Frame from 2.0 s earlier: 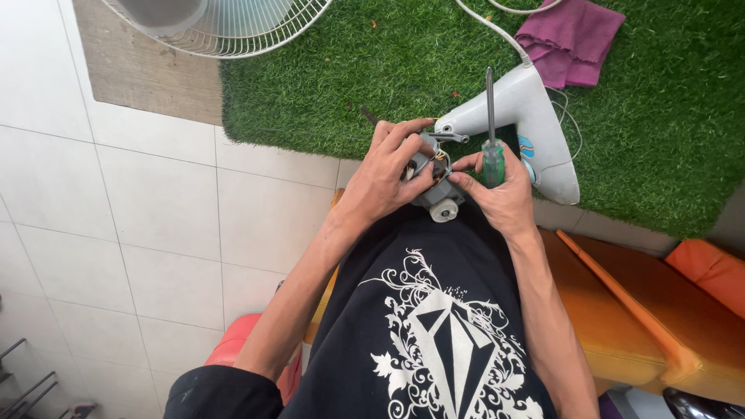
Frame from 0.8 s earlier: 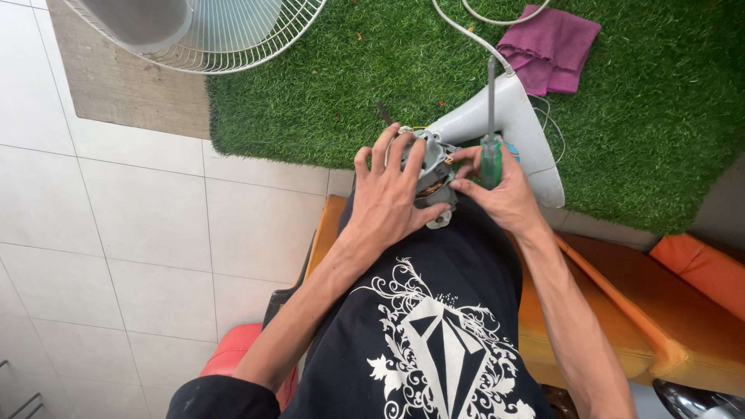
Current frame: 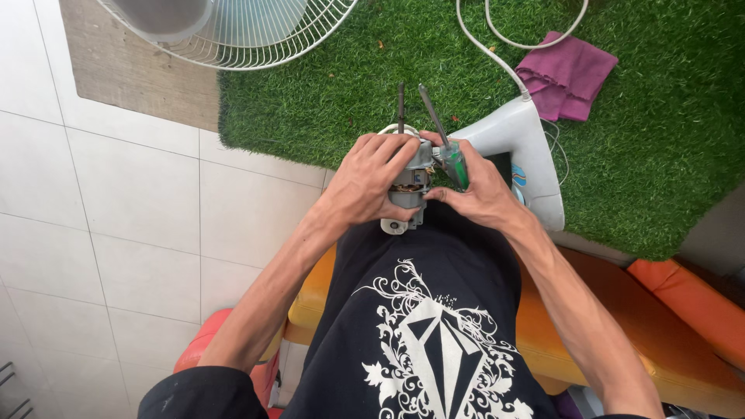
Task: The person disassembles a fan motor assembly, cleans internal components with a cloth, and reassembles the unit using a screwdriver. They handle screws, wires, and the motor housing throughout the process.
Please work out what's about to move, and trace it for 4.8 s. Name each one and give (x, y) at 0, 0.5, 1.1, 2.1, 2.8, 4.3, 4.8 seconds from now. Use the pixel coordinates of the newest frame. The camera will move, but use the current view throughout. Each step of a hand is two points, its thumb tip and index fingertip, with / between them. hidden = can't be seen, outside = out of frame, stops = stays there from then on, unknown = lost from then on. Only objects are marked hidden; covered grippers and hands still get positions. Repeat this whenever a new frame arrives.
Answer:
grey metal fan motor: (409, 184) (408, 176) (408, 174) (415, 160) (436, 120) (446, 74) (445, 46)
green-handled screwdriver: (447, 143) (441, 137) (444, 132) (436, 115) (500, 85) (638, 26) (589, 72)
white plastic pivot bracket: hidden hidden hidden hidden hidden (422, 130) (427, 113)
left hand: (410, 216)/(414, 141) (408, 209)/(422, 132) (403, 204)/(430, 133) (410, 190)/(428, 112) (449, 138)/(430, 69) (483, 51)/(435, 21) (427, 112)/(410, 87)
right hand: (425, 198)/(431, 135) (430, 200)/(433, 135) (436, 187)/(455, 151) (430, 191)/(447, 123) (462, 122)/(476, 123) (595, 44)/(601, 57) (554, 94)/(582, 77)

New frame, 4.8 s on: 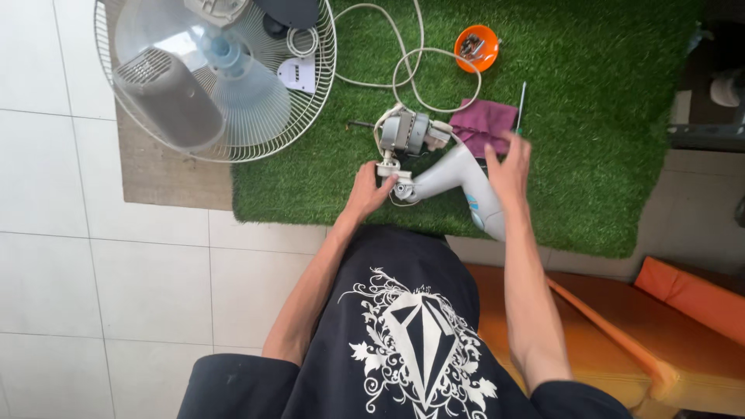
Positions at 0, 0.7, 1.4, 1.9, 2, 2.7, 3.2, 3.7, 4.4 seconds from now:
purple cloth: (482, 126) (486, 193) (458, 233) (423, 210) (416, 208) (384, 142) (407, 86) (430, 74) (427, 79)
white plastic pivot bracket: (395, 177) (386, 175) (388, 192) (393, 189) (390, 191) (387, 183) (385, 172) (388, 164) (388, 164)
left hand: (396, 176)/(380, 161) (394, 175)/(383, 164) (403, 196)/(383, 179) (385, 187)/(395, 182) (384, 189)/(394, 182) (383, 184)/(393, 182) (383, 178)/(389, 176) (417, 128)/(373, 94) (413, 141)/(383, 99)
right hand: (487, 149)/(503, 135) (481, 191)/(486, 188) (458, 222)/(457, 207) (414, 210)/(426, 198) (409, 207)/(418, 195) (393, 139)/(401, 130) (418, 100)/(430, 95) (439, 99)/(451, 98) (428, 95)/(438, 94)

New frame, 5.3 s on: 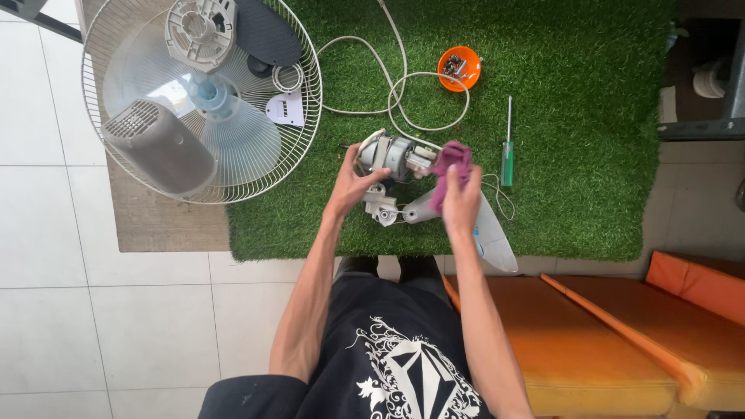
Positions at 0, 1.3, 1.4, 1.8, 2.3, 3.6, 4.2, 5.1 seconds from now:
grey metal fan motor: (395, 158) (368, 175) (352, 165) (346, 158) (348, 154) (379, 155) (368, 170) (390, 166)
purple cloth: (451, 169) (408, 176) (390, 181) (377, 158) (398, 167) (416, 178) stops
white plastic pivot bracket: (381, 206) (378, 213) (363, 202) (369, 199) (376, 196) (386, 216) stops
left hand: (387, 173)/(368, 146) (384, 186)/(339, 142) (362, 174)/(332, 140) (339, 165)/(325, 142) (330, 155)/(324, 142) (358, 159)/(340, 129) (358, 164)/(343, 132) (381, 140)/(371, 121)
right hand: (453, 169)/(456, 168) (405, 164)/(407, 150) (388, 170)/(389, 157) (370, 153)/(379, 150) (388, 186)/(404, 149) (352, 153)/(367, 116) (464, 103)/(466, 97) (472, 87)/(472, 80)

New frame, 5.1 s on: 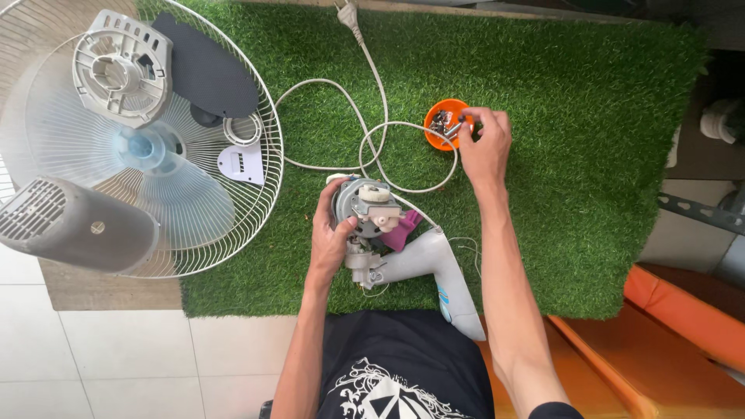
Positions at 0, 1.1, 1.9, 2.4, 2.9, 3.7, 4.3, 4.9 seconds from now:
grey metal fan motor: (365, 207) (368, 208) (372, 208) (372, 212) (353, 224) (357, 225) (365, 221) (371, 222)
green-handled screwdriver: (502, 179) (502, 179) (502, 179) (502, 179) (502, 179) (502, 179) (502, 179) (498, 196)
left hand: (358, 217)/(347, 176) (360, 219)/(350, 180) (366, 221)/(352, 180) (369, 225)/(355, 183) (363, 233)/(351, 189) (364, 234)/(351, 191) (362, 233)/(350, 190) (365, 227)/(352, 191)
right hand: (465, 125)/(466, 115) (449, 121)/(457, 117) (445, 120)/(459, 113) (455, 120)/(459, 118) (362, 235)/(367, 216) (361, 223)/(367, 207) (421, 179)/(434, 174) (488, 216)/(504, 216)

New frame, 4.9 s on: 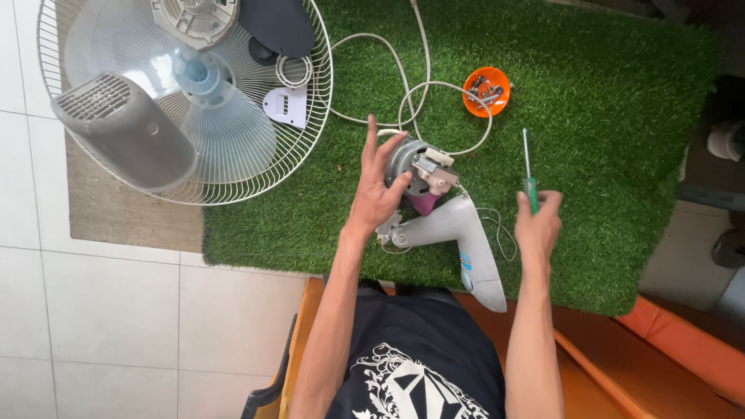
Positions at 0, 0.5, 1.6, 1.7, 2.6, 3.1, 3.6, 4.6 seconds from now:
green-handled screwdriver: (530, 178) (545, 192) (497, 185) (497, 185) (501, 165) (503, 169) (504, 166) (505, 173)
left hand: (411, 174)/(405, 133) (415, 182)/(432, 154) (418, 181)/(432, 153) (419, 181)/(431, 152) (423, 180)/(428, 154) (423, 180)/(428, 156) (422, 179)/(429, 156) (423, 187)/(431, 164)
right hand: (520, 194)/(535, 196) (555, 207)/(568, 177) (499, 200)/(514, 179) (503, 204)/(519, 177) (522, 172)/(557, 140) (523, 182)/(560, 158) (524, 185)/(564, 161) (528, 187)/(566, 168)

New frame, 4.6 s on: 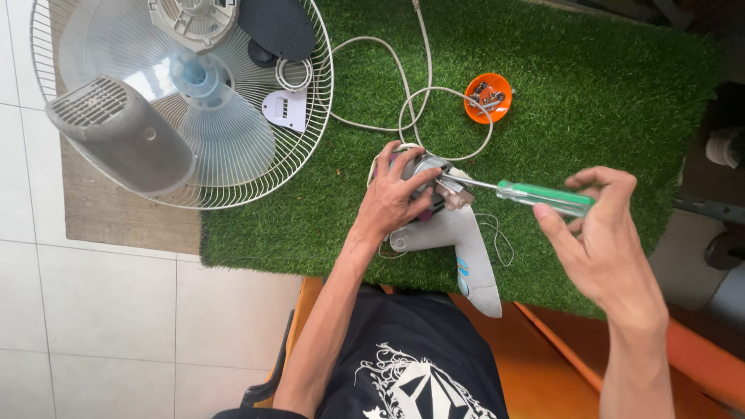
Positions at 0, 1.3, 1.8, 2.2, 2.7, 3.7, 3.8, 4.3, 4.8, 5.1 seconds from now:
green-handled screwdriver: (516, 191) (569, 214) (529, 181) (527, 131) stops
right hand: (537, 201)/(575, 181) (609, 219)/(603, 236) (521, 203)/(527, 204) (513, 147)/(519, 141) (493, 94)/(501, 87) (495, 81)/(498, 80) (503, 78)/(504, 76) (444, 180)/(445, 170) stops

